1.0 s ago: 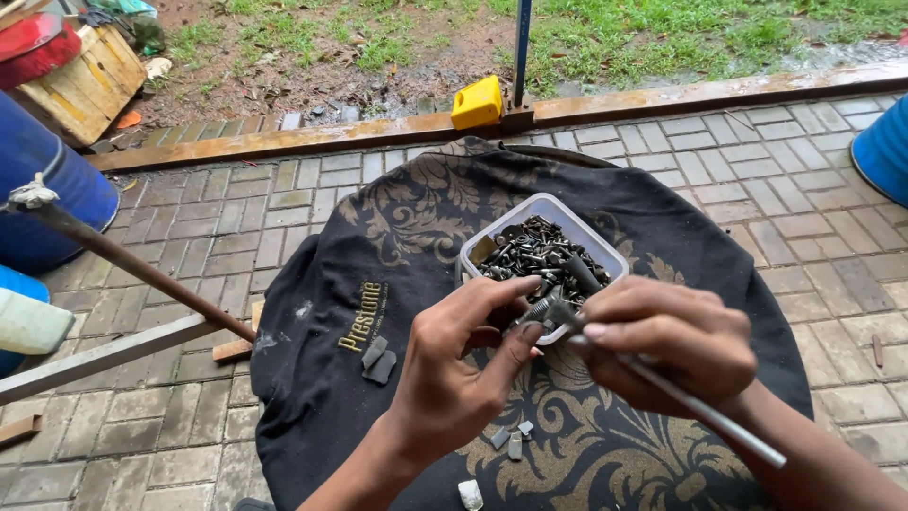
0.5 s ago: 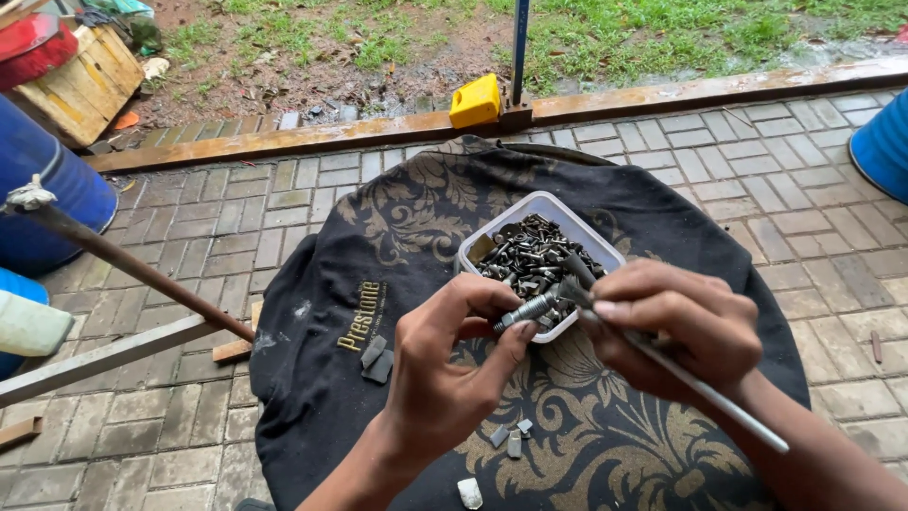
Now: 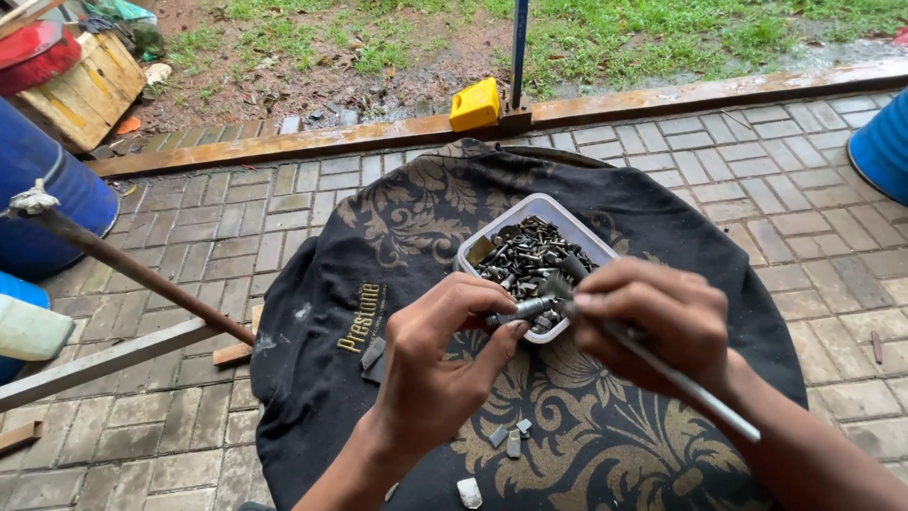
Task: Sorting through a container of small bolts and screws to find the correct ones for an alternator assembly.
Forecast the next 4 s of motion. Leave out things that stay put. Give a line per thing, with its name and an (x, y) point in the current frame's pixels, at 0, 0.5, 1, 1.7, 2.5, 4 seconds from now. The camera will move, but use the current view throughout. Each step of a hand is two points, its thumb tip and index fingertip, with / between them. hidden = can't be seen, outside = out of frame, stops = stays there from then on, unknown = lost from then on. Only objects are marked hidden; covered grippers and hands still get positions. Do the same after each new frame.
metal bolt: (525, 309) (534, 329) (535, 334) (541, 353) (545, 366) (530, 342)
thin brush with long silver handle: (657, 362) (669, 382) (680, 373) (680, 355) (674, 340) (668, 325)
left hand: (523, 320)/(512, 314) (530, 339)/(515, 337) (532, 347)/(515, 342) (538, 370)/(503, 367) (544, 377)/(535, 360) (526, 330)/(522, 314)
right hand: (571, 328)/(585, 313) (562, 355)/(582, 354) (568, 363)/(596, 356) (569, 348)/(600, 337) (568, 359)/(591, 351) (564, 329)/(590, 322)

